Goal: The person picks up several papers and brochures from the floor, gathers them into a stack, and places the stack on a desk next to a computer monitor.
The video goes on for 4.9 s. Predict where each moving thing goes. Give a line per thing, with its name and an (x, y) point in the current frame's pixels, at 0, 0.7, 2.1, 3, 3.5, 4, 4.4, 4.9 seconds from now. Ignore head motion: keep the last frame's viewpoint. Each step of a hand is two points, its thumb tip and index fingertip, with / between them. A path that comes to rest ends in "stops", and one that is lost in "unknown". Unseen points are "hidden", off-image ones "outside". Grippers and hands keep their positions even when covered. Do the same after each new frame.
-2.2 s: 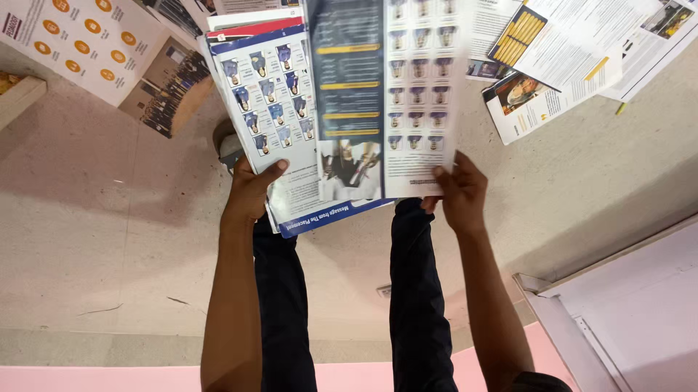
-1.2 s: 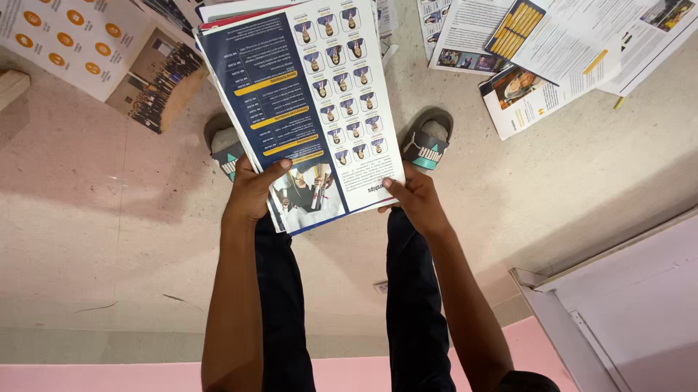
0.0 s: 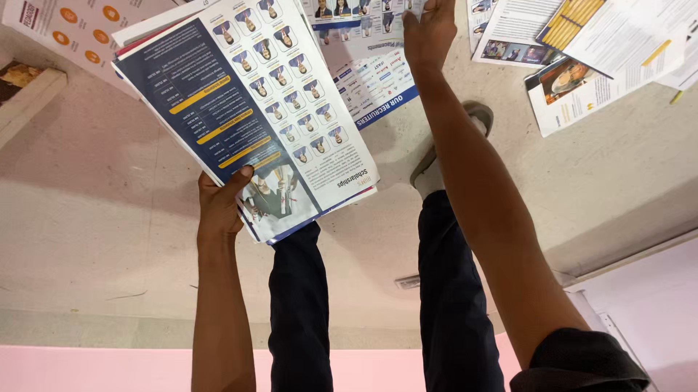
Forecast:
stack of papers and brochures: (249, 118) (314, 121) (330, 160) (359, 175) (357, 185) (354, 170) (357, 171) (361, 184)
navy and white scholarships sheet: (249, 115) (303, 121) (314, 112) (341, 116) (338, 128) (339, 107) (337, 111) (348, 127)
placements sheet with portrait grid: (365, 20) (395, 109) (340, 174) (361, 187) (361, 189) (357, 172) (360, 177) (366, 189)
left hand: (251, 168)/(243, 153) (307, 164)/(303, 149) (281, 141)/(289, 136) (342, 193)/(341, 172) (340, 198)/(341, 172) (332, 185)/(331, 161) (341, 185)/(342, 168) (347, 197)/(348, 179)
right hand: (408, 15)/outside (436, 140)/(439, 132) (382, 178)/(384, 158) (301, 65)/(302, 28) (341, 72)/(339, 43) (402, 153)/(401, 145) (316, 180)/(310, 136) (351, 98)/(361, 68)

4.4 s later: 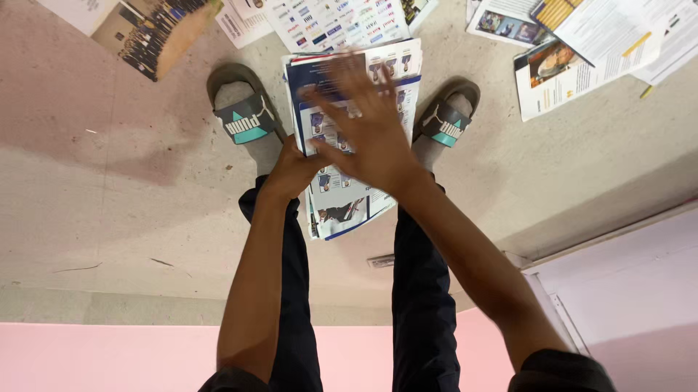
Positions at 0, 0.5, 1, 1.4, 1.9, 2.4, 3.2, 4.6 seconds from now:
stack of papers and brochures: (351, 139) (356, 154) (347, 138) (334, 112) (301, 104) (232, 78) (234, 84) (351, 100)
navy and white scholarships sheet: (333, 72) (344, 90) (338, 71) (319, 48) (275, 36) outside (191, 2) hidden
placements sheet with portrait grid: (354, 147) (360, 159) (354, 144) (341, 123) (307, 107) (243, 69) (241, 77) hidden
AIBM's scholarship sheet: hidden hidden hidden hidden hidden outside (431, 24) (345, 97)
left hand: (334, 154)/(335, 136) (341, 167)/(342, 148) (323, 162)/(317, 128) (310, 134)/(306, 118) (272, 124)/(259, 99) (222, 119)/(211, 97) (226, 122)/(218, 102) (321, 132)/(324, 106)
right hand: (312, 145)/(308, 93) (359, 50)/(367, 19) (403, 104)/(402, 84) (380, 109)/(383, 82) (349, 85)/(357, 42) outside (447, 90)/(454, 69) (416, 148)/(454, 119)

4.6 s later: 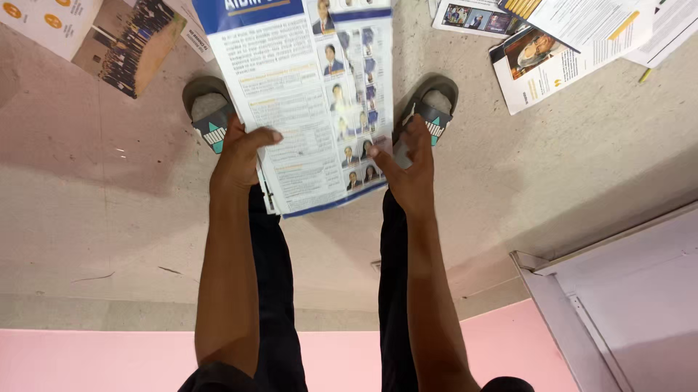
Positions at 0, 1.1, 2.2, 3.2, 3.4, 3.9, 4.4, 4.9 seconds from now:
stack of papers and brochures: (305, 103) (289, 99) (273, 119) (281, 117) (292, 134) (304, 143) (315, 166) (303, 172)
AIBM's scholarship sheet: (297, 100) (273, 104) (261, 133) (270, 126) (279, 142) (293, 152) (300, 172) (293, 177)
left hand: (276, 137)/(280, 111) (254, 139)/(243, 110) (255, 162)/(255, 131) (248, 156)/(222, 106) (260, 171)/(236, 114) (263, 167)/(237, 112) (274, 187)/(263, 134) (266, 184)/(268, 154)
right hand: (374, 148)/(412, 116) (350, 162)/(357, 126) (151, 68)/outside (325, 134)/(339, 101) (339, 138)/(359, 100) (346, 134)/(366, 90) (359, 92)/(374, 40) (267, 105)/(285, 59)

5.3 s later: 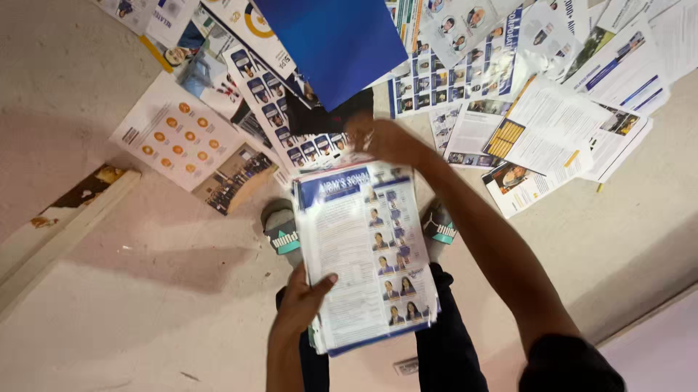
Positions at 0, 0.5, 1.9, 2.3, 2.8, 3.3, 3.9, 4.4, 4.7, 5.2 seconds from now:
stack of papers and brochures: (365, 256) (338, 222) (355, 222) (417, 223) (441, 281) (508, 314) outside outside outside outside
AIBM's scholarship sheet: (358, 261) (331, 231) hidden hidden hidden hidden hidden hidden hidden hidden
blue brochure with recruiters page: (333, 41) (322, 21) (386, 224) (448, 231) (483, 305) (573, 343) outside outside outside outside
left hand: (335, 277)/(332, 258) (316, 259)/(308, 241) (353, 273)/(345, 257) (390, 241)/(385, 211) (404, 264)/(396, 244) (459, 299)/(447, 270) outside outside outside outside
right hand: (345, 153)/(348, 141) (375, 58)/(405, 39) (433, 260)/(455, 224) (458, 261)/(455, 243) (493, 325)/(486, 287) (558, 362)/(551, 324) outside outside outside outside

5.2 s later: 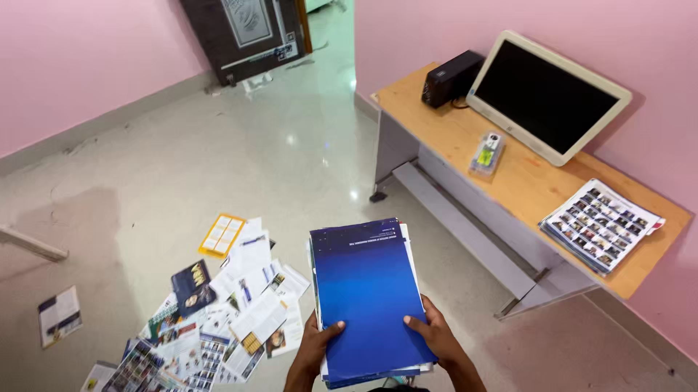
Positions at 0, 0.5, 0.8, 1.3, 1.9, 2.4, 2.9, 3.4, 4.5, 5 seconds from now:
stack of papers and brochures: (371, 303) (454, 255) (492, 238) (554, 220) (608, 228) (611, 226) (615, 218) (608, 222) (609, 215) (609, 222)
blue brochure with recruiters page: (370, 299) (453, 254) (493, 237) (557, 219) (609, 227) (612, 227) (618, 217) (610, 220) (652, 221) (611, 237)
left hand: (342, 324)/(335, 305) (428, 267)/(421, 252) (466, 242)/(462, 229) (528, 210)/(535, 204) (582, 221)/(585, 210) (580, 222)/(578, 202) (581, 214)/(579, 197) (577, 213)/(577, 196) (585, 199)/(583, 192) (570, 211)/(571, 201)
right hand: (405, 317)/(407, 295) (487, 279)/(486, 261) (520, 265)/(529, 249) (569, 249)/(586, 247) (626, 255)/(641, 247) (628, 250)/(644, 246) (634, 239)/(650, 233) (627, 250)/(646, 253) (682, 257)/(687, 255) (631, 268)/(634, 273)

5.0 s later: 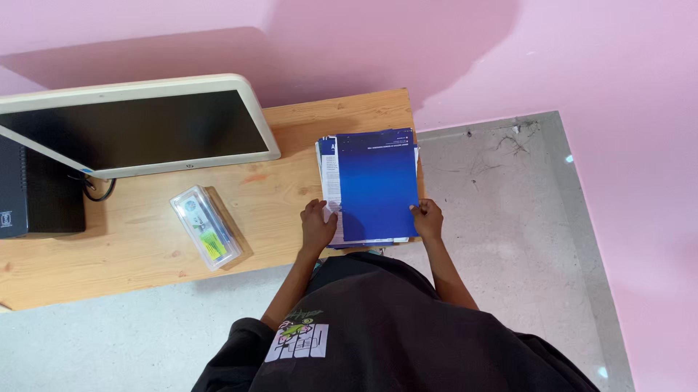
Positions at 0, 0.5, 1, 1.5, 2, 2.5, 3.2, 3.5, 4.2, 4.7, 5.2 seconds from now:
blue brochure with recruiters page: (377, 185) (375, 185) (375, 185) (371, 185) (375, 187) (365, 135) (380, 169) (374, 173) (373, 187) (367, 187) (367, 187)
left hand: (333, 215)/(323, 202) (330, 211)/(328, 200) (331, 210)/(328, 199) (331, 207)/(328, 198) (324, 205)/(319, 196) (315, 178)/(343, 183) (277, 183)/(327, 176) (344, 211)/(343, 201) (339, 237)/(335, 240) (329, 207)/(310, 196) (344, 178)/(315, 165)
right hand: (412, 206)/(416, 204) (411, 202)/(409, 198) (409, 200)/(407, 198) (407, 197)/(406, 187) (410, 200)/(407, 190) (415, 190)/(409, 187) (427, 168)/(426, 174) (429, 168)/(434, 163) (403, 205)/(412, 183) (398, 188)/(421, 173) (390, 166)/(416, 152)

